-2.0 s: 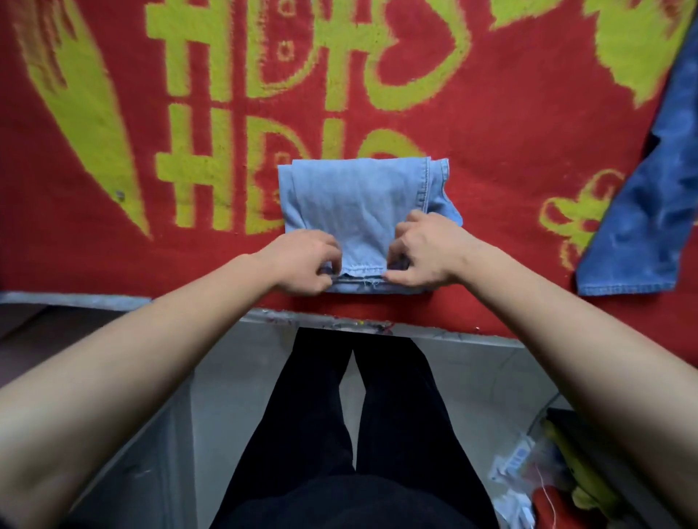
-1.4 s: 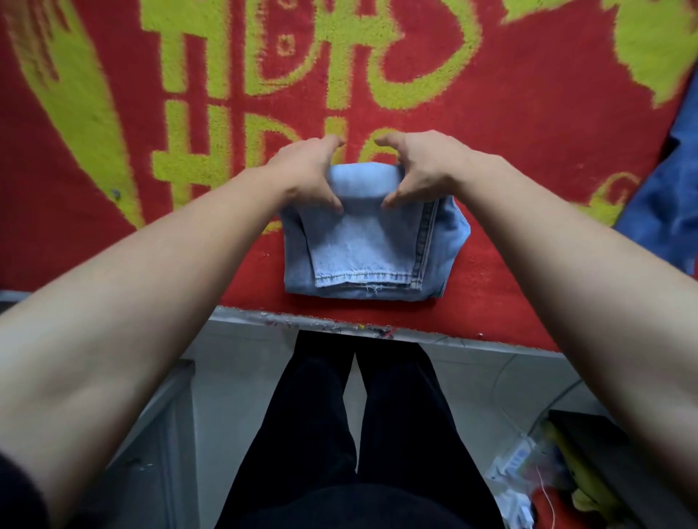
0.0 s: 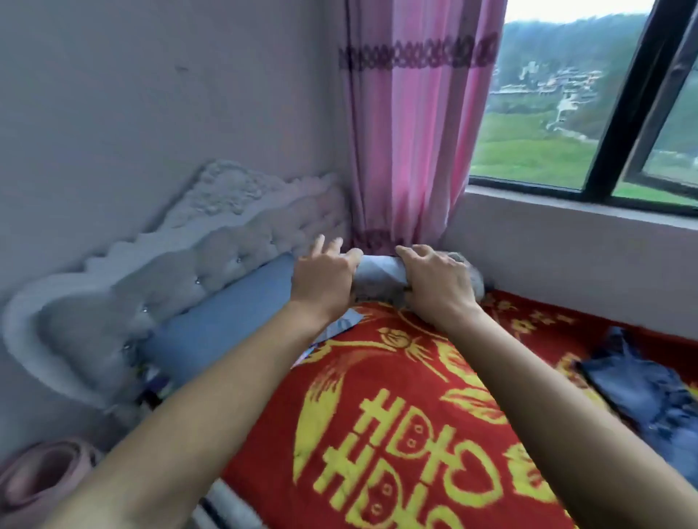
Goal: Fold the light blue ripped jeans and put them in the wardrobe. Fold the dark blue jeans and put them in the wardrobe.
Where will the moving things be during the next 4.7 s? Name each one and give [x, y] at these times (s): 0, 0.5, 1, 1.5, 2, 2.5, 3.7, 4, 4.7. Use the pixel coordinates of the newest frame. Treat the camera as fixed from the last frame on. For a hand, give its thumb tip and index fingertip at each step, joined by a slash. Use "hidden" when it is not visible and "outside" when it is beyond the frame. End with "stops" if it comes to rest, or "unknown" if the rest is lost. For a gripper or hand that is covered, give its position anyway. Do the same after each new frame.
light blue jeans: [380, 278] outside hidden hidden hidden hidden hidden hidden hidden
left hand: [346, 280]/[353, 258] outside unknown
right hand: [402, 295]/[399, 251] outside unknown

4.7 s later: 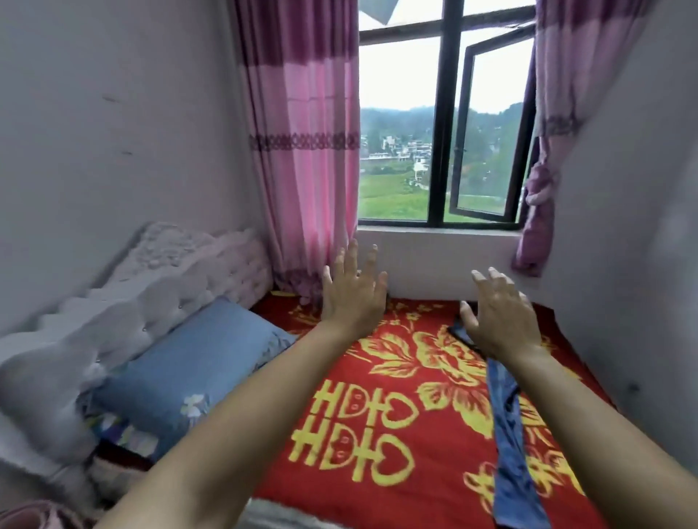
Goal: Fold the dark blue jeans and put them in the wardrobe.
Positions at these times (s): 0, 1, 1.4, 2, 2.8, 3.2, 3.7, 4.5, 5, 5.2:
dark blue jeans: [504, 404] [504, 404] [508, 434] [482, 422] [429, 422] [428, 428] [437, 430] [438, 442] [451, 424] [462, 404]
left hand: [384, 273]/[372, 247] [464, 409]/[458, 397] [450, 455]/[449, 445] [464, 410]/[457, 422] [375, 431]/[368, 406] [455, 461]/[449, 447] [417, 448]/[414, 450] [493, 495]/[474, 484] [437, 464]/[439, 456] [426, 420]/[426, 411]
right hand: [462, 304]/[479, 273] [526, 438]/[535, 427] [513, 429]/[524, 423] [466, 497]/[468, 491] [471, 421]/[487, 406] [479, 449]/[484, 455] [509, 441]/[510, 425] [514, 446]/[502, 431] [508, 453]/[506, 455] [508, 435]/[506, 431]

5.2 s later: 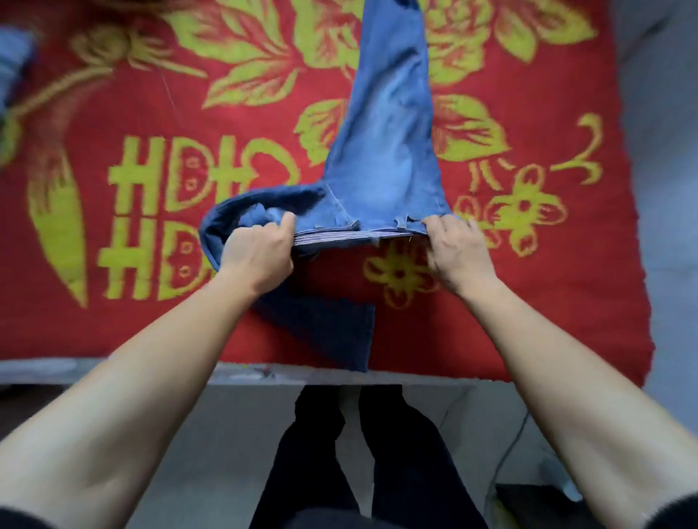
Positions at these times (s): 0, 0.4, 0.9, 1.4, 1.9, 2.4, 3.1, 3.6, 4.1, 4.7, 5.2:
dark blue jeans: [354, 196] [114, 46] hidden hidden [288, 297] [309, 275] hidden outside [329, 201] [337, 269] [342, 272]
right hand: [432, 239]/[432, 226] outside unknown

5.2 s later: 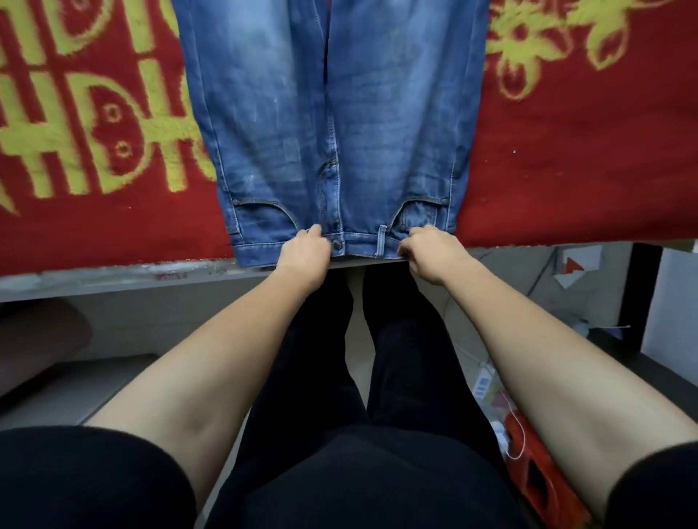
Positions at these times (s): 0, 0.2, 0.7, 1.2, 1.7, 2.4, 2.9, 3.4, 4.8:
dark blue jeans: [338, 125] [334, 124] [335, 131] [301, 90] [256, 102] [263, 105] [265, 114] [265, 60] outside
left hand: [311, 257]/[317, 250] [339, 241]/[327, 238] [457, 203]/[430, 191] [353, 206]/[350, 199] [224, 225]/[219, 217] [204, 93]/[201, 118] [223, 155]/[212, 168] outside outside
right hand: [411, 258]/[400, 253] [433, 194]/[427, 198] [467, 81]/[464, 84] [367, 43]/[362, 19] [181, 88]/[195, 40] [271, 28]/[326, 38] [299, 110]/[326, 126] outside outside

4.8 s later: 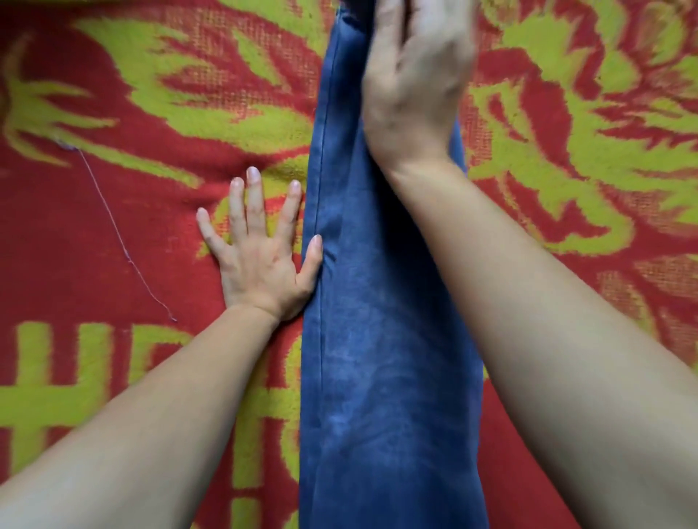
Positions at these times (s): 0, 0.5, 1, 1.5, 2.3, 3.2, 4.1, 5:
dark blue jeans: [387, 327] [387, 307] [392, 351] [392, 351] [392, 351] [381, 365] [395, 473] [392, 464]
left hand: [313, 235]/[291, 183] [310, 233]/[292, 184] [304, 232]/[293, 186] [304, 232]/[295, 189] [317, 472]/[303, 430] outside outside outside
right hand: outside/[387, 9] [438, 51]/[471, 44] [355, 63]/[346, 17] [371, 241]/[377, 188] [441, 523]/[470, 474] outside outside outside

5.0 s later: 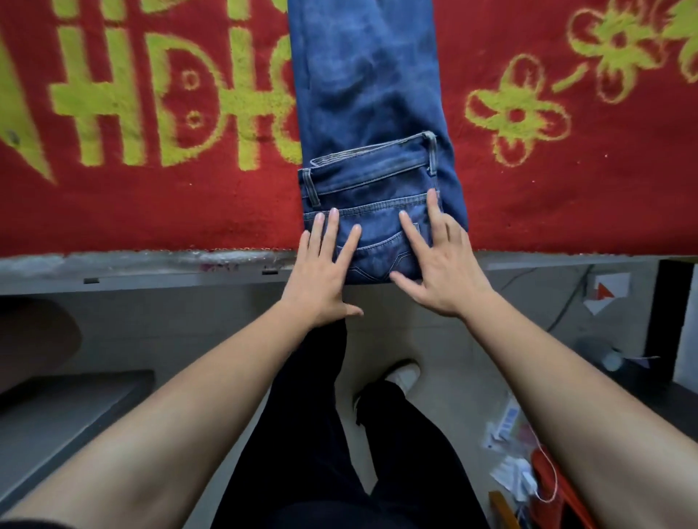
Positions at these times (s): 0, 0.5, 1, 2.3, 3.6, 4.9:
dark blue jeans: [373, 153] [368, 123] [378, 138] [375, 38] outside [375, 130]
left hand: [361, 313]/[353, 225] [338, 272]/[349, 224] [332, 247]/[343, 211] outside outside [343, 123]/[291, 129]
right hand: [394, 275]/[411, 212] [423, 276]/[415, 212] [452, 257]/[431, 199] outside outside [416, 124]/[457, 108]

